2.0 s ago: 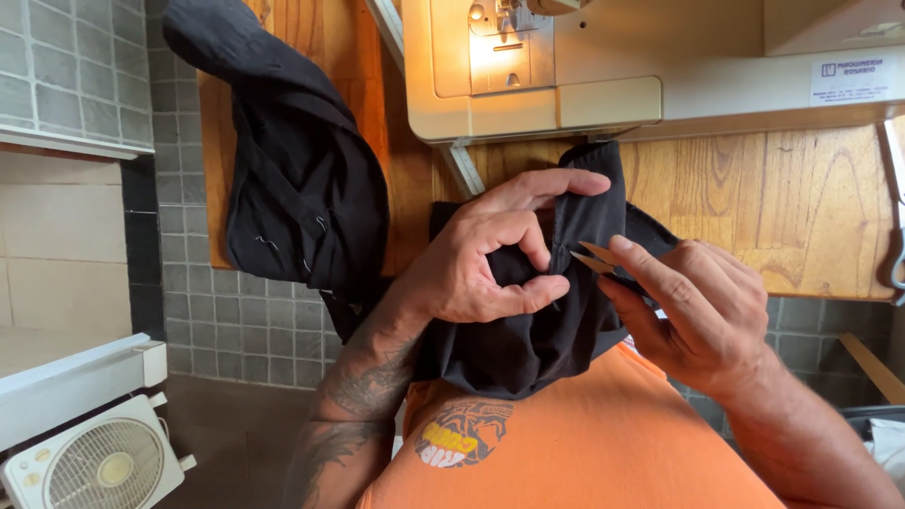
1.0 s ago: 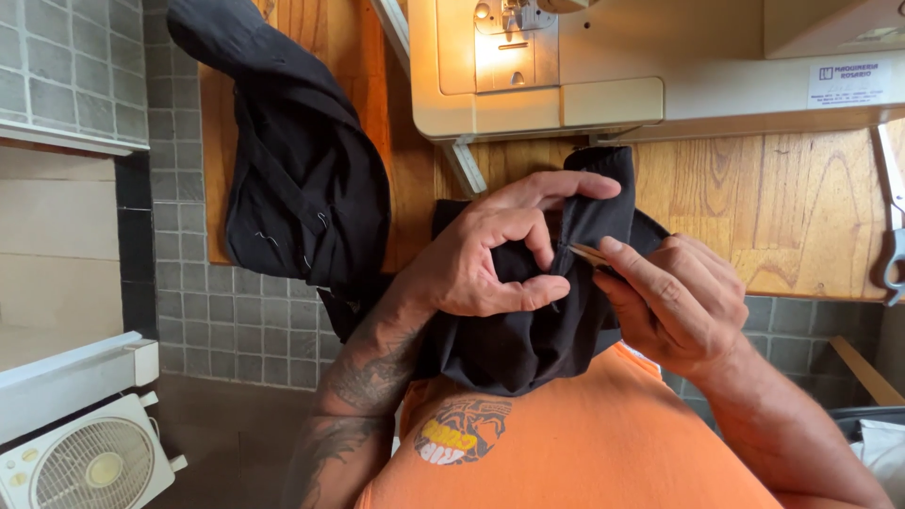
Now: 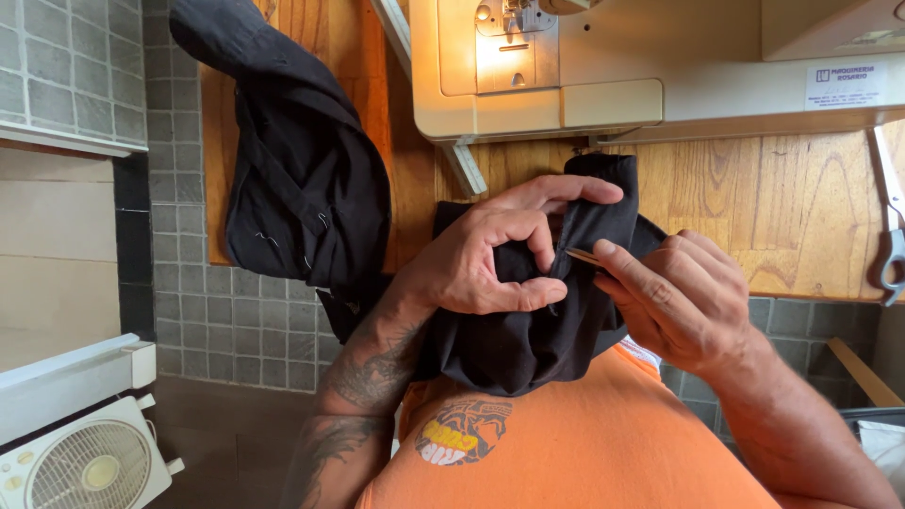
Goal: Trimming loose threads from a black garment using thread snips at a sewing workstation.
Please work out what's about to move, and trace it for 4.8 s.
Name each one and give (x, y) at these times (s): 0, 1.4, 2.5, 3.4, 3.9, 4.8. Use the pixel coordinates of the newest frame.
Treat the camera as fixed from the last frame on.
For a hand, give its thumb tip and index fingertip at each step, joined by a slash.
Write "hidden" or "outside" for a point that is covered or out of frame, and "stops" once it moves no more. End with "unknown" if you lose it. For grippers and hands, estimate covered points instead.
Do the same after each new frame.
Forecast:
black garment: (544, 328) (553, 331) (573, 326) stops
blue-handled thread snips: (594, 260) (661, 218) (697, 221) (636, 279) (630, 276) (623, 273)
left hand: (565, 286)/(536, 278) (577, 297)/(560, 291) (568, 298)/(541, 305) (562, 297)/(532, 301) stops
right hand: (601, 276)/(602, 247) (610, 234)/(631, 238) (643, 230)/(659, 229) (626, 288)/(655, 250) (625, 285)/(646, 251) (624, 284)/(638, 247)

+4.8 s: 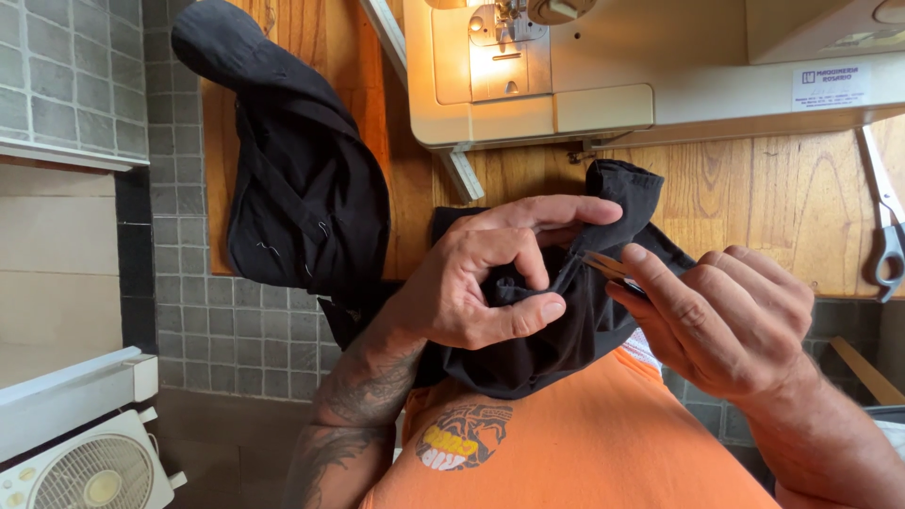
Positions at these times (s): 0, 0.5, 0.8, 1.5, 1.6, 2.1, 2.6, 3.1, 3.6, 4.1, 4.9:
black garment: (570, 329) (569, 336) (574, 334) (575, 334) (575, 334) (575, 337) (586, 330) (592, 326) (585, 326) (586, 327) (578, 305)
blue-handled thread snips: (618, 273) (604, 269) (637, 276) (621, 284) (618, 283) (618, 284) (604, 281) (612, 286) (622, 293) (602, 285) (724, 178)
left hand: (560, 297)/(531, 300) (567, 306)/(533, 307) (563, 314)/(535, 317) (563, 312)/(539, 320) (565, 312)/(539, 322) (564, 318)/(537, 325) (571, 326)/(543, 331) (578, 345)/(556, 345) (562, 345)/(546, 343) (568, 343)/(544, 342) (547, 299)/(520, 302)
right hand: (619, 284)/(632, 247) (612, 283)/(620, 256) (638, 293)/(657, 256) (625, 299)/(635, 262) (623, 299)/(631, 260) (623, 299)/(636, 263) (622, 298)/(622, 268) (630, 305)/(628, 270) (634, 307)/(634, 274) (621, 303)/(619, 270) (702, 209)/(698, 200)

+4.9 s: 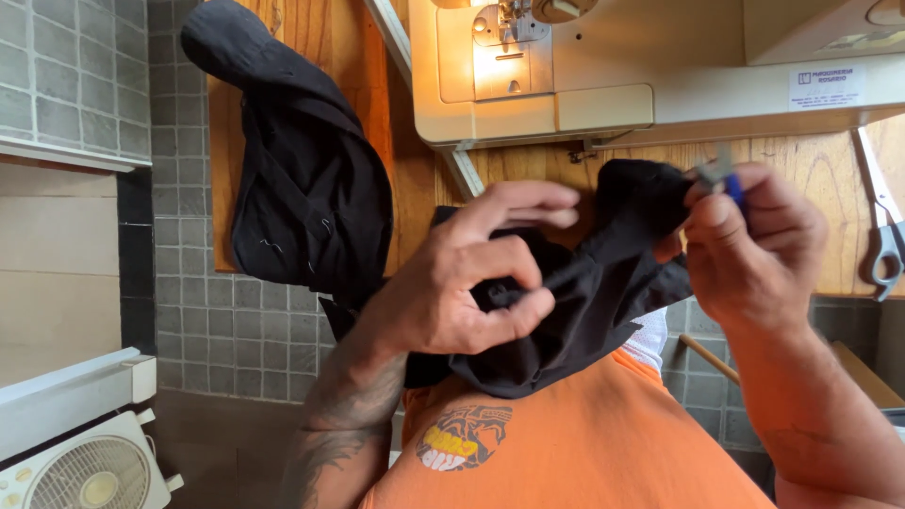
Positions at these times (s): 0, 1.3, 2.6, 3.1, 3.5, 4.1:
black garment: (580, 304) (558, 296) (569, 312) (569, 314) (569, 314) (561, 315)
blue-handled thread snips: (723, 180) (659, 194) (629, 222) (627, 220) (612, 224) (640, 214)
left hand: (549, 297)/(523, 300) (592, 227)/(589, 147) (590, 227)/(618, 173) (592, 227)/(620, 175) (594, 234)/(625, 176) (594, 244)/(615, 161)
right hand: (701, 210)/(698, 202) (668, 220)/(657, 153) (629, 230)/(631, 202) (625, 227)/(628, 202) (616, 233)/(611, 213) (626, 228)/(652, 178)

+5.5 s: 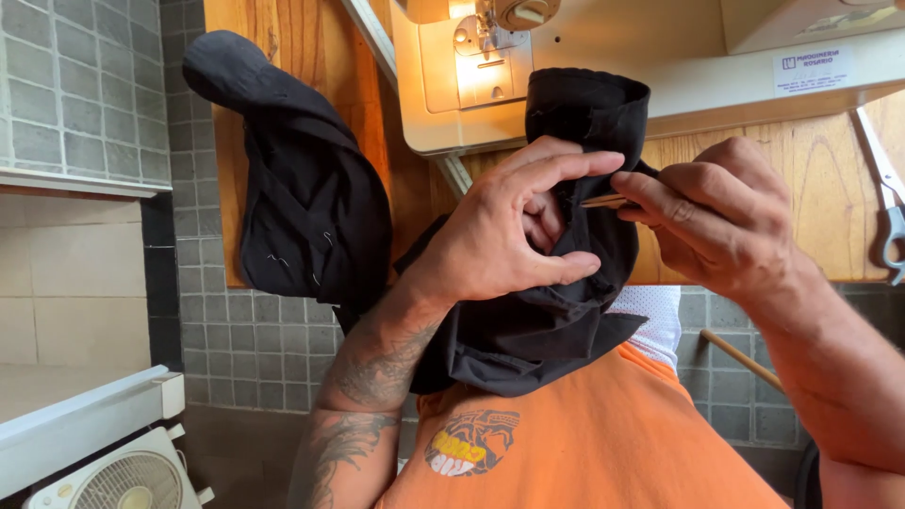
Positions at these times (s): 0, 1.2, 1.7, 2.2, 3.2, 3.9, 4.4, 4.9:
black garment: (544, 314) (544, 316) (545, 317) (544, 319) (555, 328) (569, 321) (564, 306) (610, 328)
blue-handled thread snips: (611, 202) (610, 210) (616, 214) (609, 215) (701, 267) (775, 277) hidden hidden
left hand: (594, 260)/(618, 161) (586, 269)/(623, 176) (585, 272)/(624, 180) (588, 274)/(624, 180) (581, 265)/(567, 250) (570, 243)/(566, 238) (588, 209)/(584, 196) (611, 323)/(634, 282)
right hand: (627, 204)/(624, 179) (627, 217)/(620, 192) (634, 218)/(628, 194) (629, 222)/(621, 196) (681, 273)/(658, 276) (731, 239)/(721, 244) (628, 272)/(647, 272) (822, 200)/(801, 184)

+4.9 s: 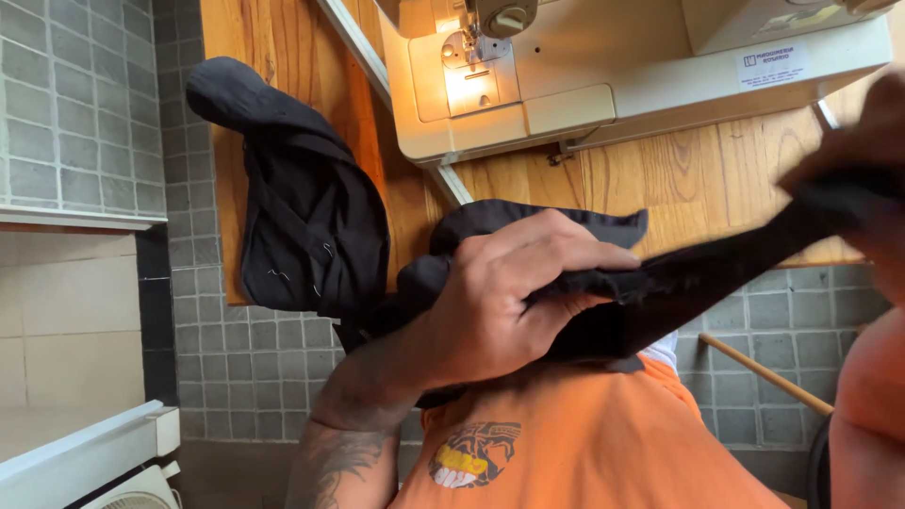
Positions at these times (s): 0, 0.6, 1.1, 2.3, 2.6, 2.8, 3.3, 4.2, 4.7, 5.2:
black garment: (608, 314) (575, 297) (582, 282) (586, 278) (584, 301) (575, 285) (545, 297) (535, 298) (543, 287) (543, 287)
blue-handled thread snips: hidden (687, 180) (726, 162) (669, 265) (673, 258) (695, 260) (578, 434) (589, 262) (562, 239) (550, 240)
left hand: (607, 297)/(626, 259) (524, 254)/(517, 258) (539, 264)/(532, 234) (562, 300)/(570, 212) (555, 275)/(585, 244) (530, 302)/(546, 228) (507, 244)/(542, 201) (523, 314)/(512, 197) (522, 293)/(520, 179) (529, 297)/(532, 176)
right hand: (796, 183)/(776, 170) (649, 181)/(648, 182) (677, 153)/(695, 169) (659, 257)/(677, 234) (622, 245)/(655, 184) (684, 239)/(648, 200) (536, 411)/(528, 403) (593, 280)/(596, 236) (580, 245)/(566, 210) (583, 233)/(557, 217)

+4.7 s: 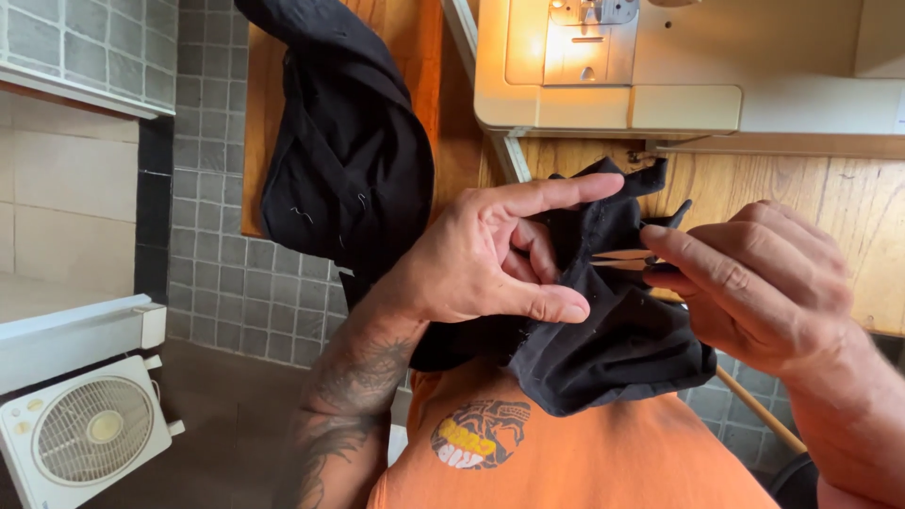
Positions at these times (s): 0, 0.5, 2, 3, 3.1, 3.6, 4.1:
black garment: (608, 311) (609, 311) (619, 324) (634, 323) (636, 325) (636, 333) (632, 341)
blue-handled thread snips: (639, 260) (627, 260) (641, 275) (696, 224) (700, 221) (703, 235) (660, 290)
left hand: (584, 313)/(610, 182) (592, 320)/(624, 182) (598, 358)/(646, 188) (606, 342)/(637, 236) (615, 321)/(624, 279) (615, 329)/(639, 263) (609, 338)/(646, 259)
right hand: (658, 272)/(653, 230) (668, 261)/(644, 237) (672, 282)/(668, 253) (717, 255)/(691, 212) (722, 254)/(697, 210) (708, 266)/(719, 216) (688, 298)/(688, 268)

